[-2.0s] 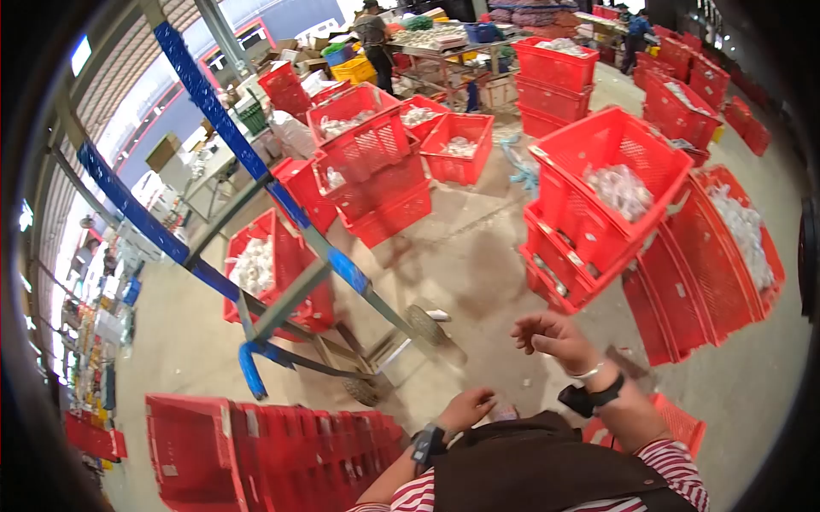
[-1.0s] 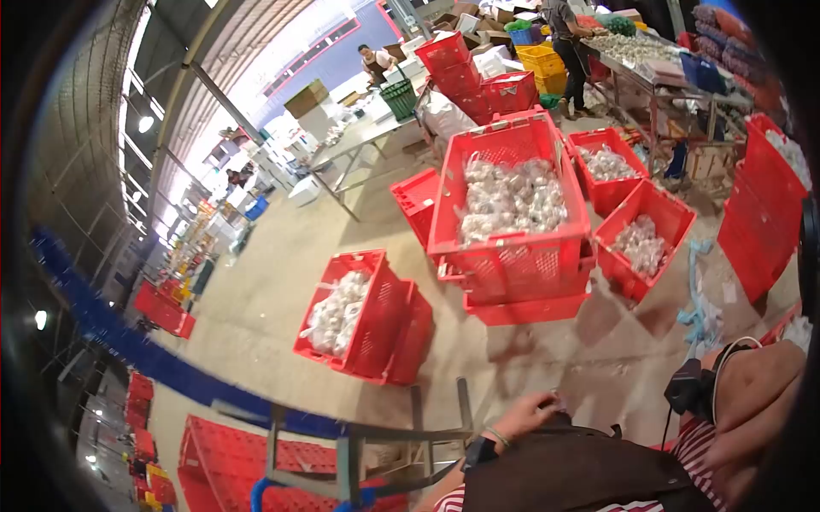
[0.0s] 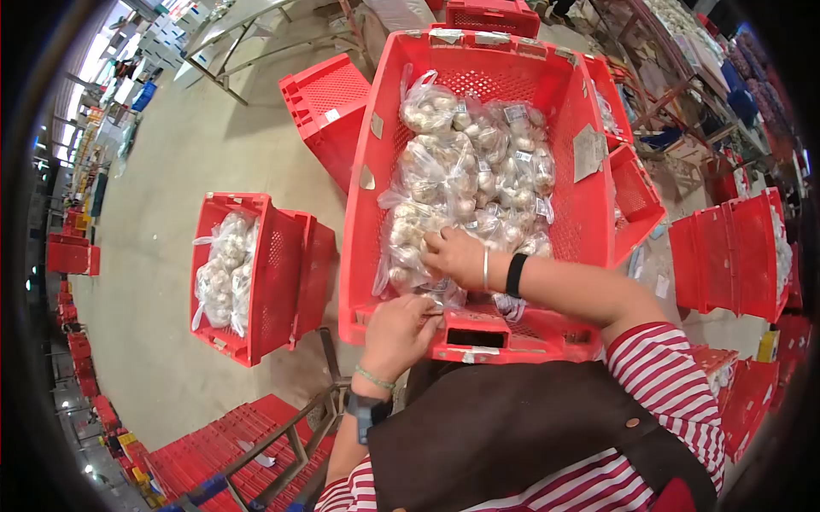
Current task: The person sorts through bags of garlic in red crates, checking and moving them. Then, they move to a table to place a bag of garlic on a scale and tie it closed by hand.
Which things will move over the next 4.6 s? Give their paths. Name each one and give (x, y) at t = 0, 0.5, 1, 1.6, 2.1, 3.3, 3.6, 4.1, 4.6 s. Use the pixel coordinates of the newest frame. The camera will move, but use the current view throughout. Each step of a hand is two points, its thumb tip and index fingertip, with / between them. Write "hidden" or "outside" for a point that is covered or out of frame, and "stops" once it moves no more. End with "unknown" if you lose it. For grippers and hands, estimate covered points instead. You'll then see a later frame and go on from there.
clear bag of garlic: (415, 243) (405, 227) (566, 257) (558, 305) (551, 302) (559, 294) (561, 292) (680, 467) hidden
left hand: (433, 315)/(427, 303) (369, 257)/(371, 253) (498, 277)/(519, 215) (509, 274)/(523, 262) (540, 272)/(548, 266) (543, 267)/(555, 262) (518, 282)/(529, 268) (525, 267)/(540, 270) (382, 139)/(385, 142)
right hand: (450, 275)/(438, 266) (434, 260)/(424, 229) (570, 217)/(549, 201) (594, 279)/(570, 267) (544, 340)/(588, 274) (578, 313)/(593, 276) (566, 313)/(593, 272) (671, 493)/(686, 487) (667, 320)/(680, 298)

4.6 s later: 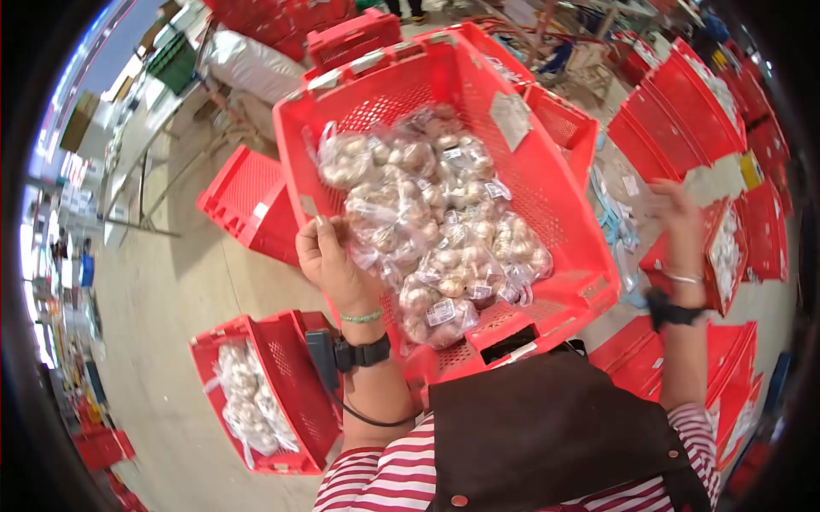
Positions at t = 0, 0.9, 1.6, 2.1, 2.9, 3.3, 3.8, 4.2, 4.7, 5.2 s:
clear bag of garlic: (388, 220) (469, 225) (578, 332) (592, 327) (584, 282) (594, 293) hidden hidden hidden hidden
clear bag of garlic: (346, 160) (346, 160) (346, 160) (346, 160) (346, 160) (346, 160) (346, 160) (346, 160) (340, 157) (462, 206)
left hand: (322, 221)/(327, 222) (349, 210)/(371, 189) (565, 315)/(565, 284) (574, 314)/(572, 292) (561, 290)/(564, 287) (569, 306)/(572, 308) (416, 216)/(422, 208) (306, 219)/(313, 220) (308, 214)/(314, 217) (407, 233)/(413, 181)
right hand: (664, 225)/(665, 200) (482, 192)/(457, 169) (637, 312)/(601, 285) (635, 311)/(617, 290) (648, 285)/(624, 266) (644, 295)/(630, 278) (760, 369)/(764, 358) (584, 178)/(576, 156) (347, 184)/(329, 166) (457, 129)/(437, 125)

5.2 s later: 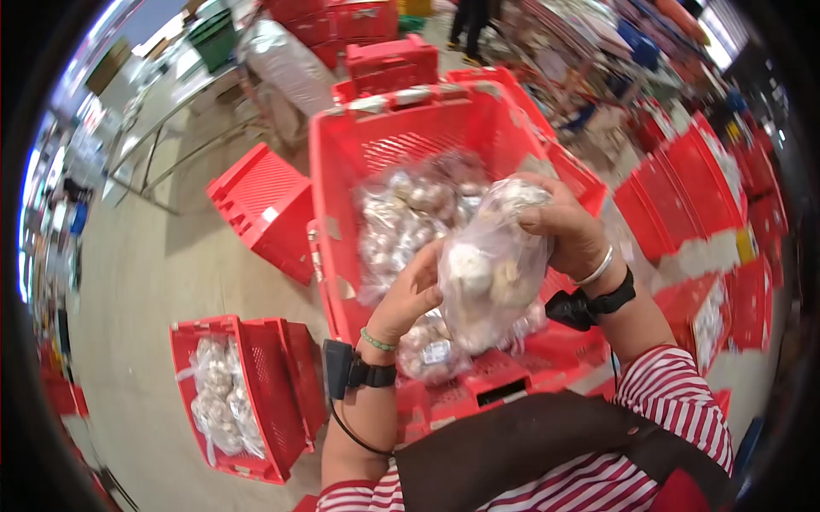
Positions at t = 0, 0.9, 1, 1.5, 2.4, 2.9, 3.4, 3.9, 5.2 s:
clear bag of garlic: (493, 266) (573, 373) (574, 370) (564, 367) (562, 344) (589, 355) hidden hidden hidden
clear bag of garlic: (427, 193) (427, 193) (427, 193) (427, 193) (427, 193) (427, 193) (427, 193) (421, 192) (569, 336)
left hand: (447, 286)/(449, 233) (585, 357)/(584, 339) (580, 371)/(581, 340) (566, 344)/(569, 331) (556, 343)/(566, 328) (569, 361)/(568, 340) (382, 231)/(385, 228) (354, 225)/(355, 228) (556, 327)/(564, 305)
right hand: (520, 209)/(498, 195) (617, 365)/(614, 325) (625, 360)/(618, 326) (602, 361)/(608, 324) (609, 348)/(606, 315) (638, 371)/(648, 332) (767, 408)/(771, 399) (448, 206)/(439, 184) (656, 327)/(628, 290)

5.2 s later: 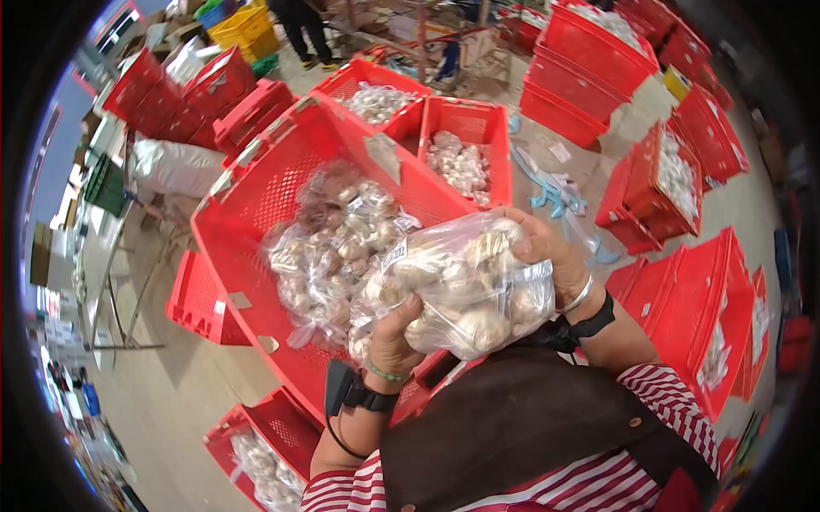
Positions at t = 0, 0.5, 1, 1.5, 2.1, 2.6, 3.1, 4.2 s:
clear bag of garlic: (474, 287) (495, 326) (480, 317) (471, 303) (454, 296) (463, 292) (462, 292) hidden
left hand: (414, 298)/(430, 267) (484, 320)/(481, 291) (469, 333)/(468, 287) (447, 324)/(453, 281) (418, 295)/(440, 273) (429, 303)/(450, 280) (436, 311)/(444, 292) (223, 310)/(226, 308)
right hand: (521, 243)/(478, 217) (540, 311)/(516, 277) (508, 267)/(493, 267) (497, 269)/(487, 258) (496, 279)/(488, 241) (497, 285)/(487, 252) (485, 303)/(483, 259) (332, 255)/(319, 241)

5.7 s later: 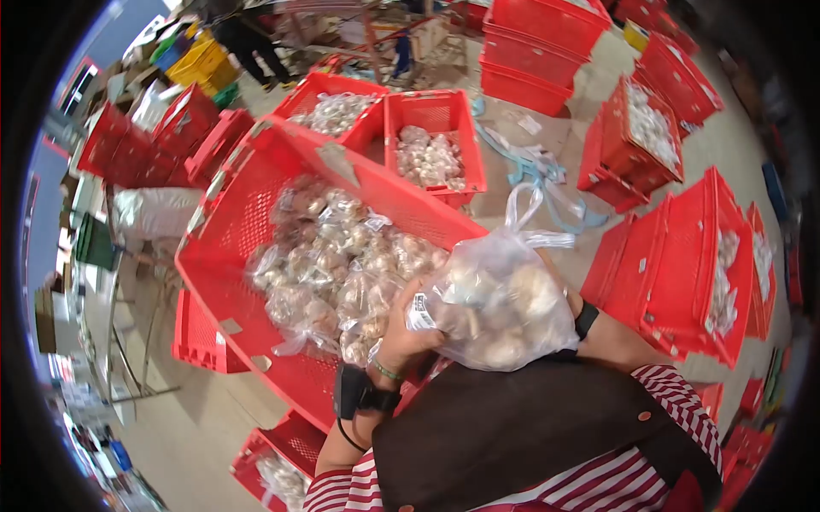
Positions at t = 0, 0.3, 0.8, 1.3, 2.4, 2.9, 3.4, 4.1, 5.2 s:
clear bag of garlic: (497, 302) (511, 305) (497, 295) (498, 296) (640, 239) hidden hidden hidden hidden
clear bag of garlic: (302, 204) (302, 204) (302, 204) (302, 204) (302, 204) (302, 204) (301, 203) (256, 241) (481, 303)
left hand: (442, 338)/(440, 271) (463, 331)/(467, 281) (466, 284)/(470, 261) (431, 273)/(462, 267) (453, 315)/(456, 290) (263, 297)/(265, 296) (266, 300)/(261, 301) (263, 289)/(251, 284) (467, 302)/(453, 264)
right hand: (506, 247)/(484, 254) (553, 254)/(521, 259) (515, 234)/(482, 244) (549, 234)/(510, 236) (660, 257)/(668, 237) (554, 62)/(542, 50) (303, 219)/(295, 204) (257, 243)/(227, 205) (502, 303)/(501, 241)

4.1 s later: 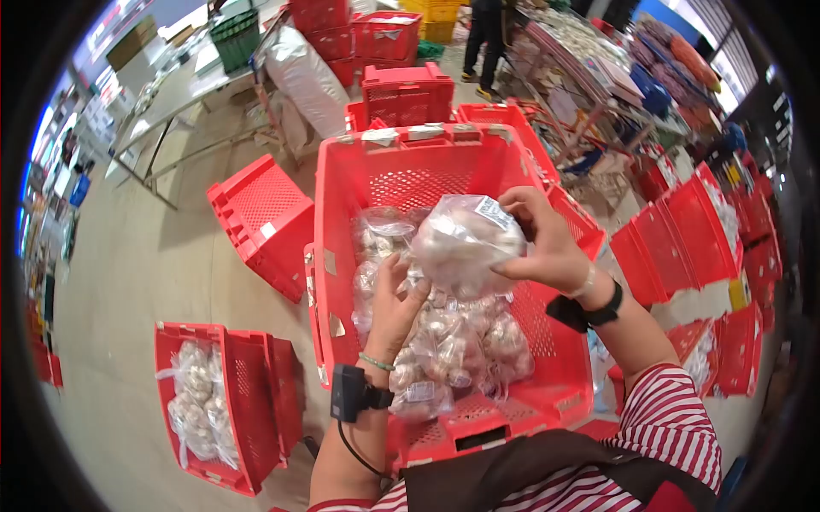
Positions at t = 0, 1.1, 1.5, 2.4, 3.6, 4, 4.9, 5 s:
clear bag of garlic: (466, 243) (574, 435) (570, 407) (583, 411) hidden hidden hidden hidden
clear bag of garlic: (479, 253) (479, 253) (479, 253) (479, 253) (479, 253) (473, 247) (483, 258) (501, 270)
left hand: (427, 283)/(399, 255) (584, 435)/(587, 401) (576, 378)/(578, 377) (591, 416)/(588, 391) (509, 312)/(510, 306) (385, 293)/(382, 292) (408, 293)/(409, 293) (424, 297)/(431, 298)
right hand: (499, 266)/(500, 203) (597, 448)/(622, 410) (590, 460)/(605, 397) (626, 434)/(625, 401) (711, 455)/(714, 444) (503, 268)/(501, 255) (510, 260)/(506, 235) (542, 288)/(535, 258)

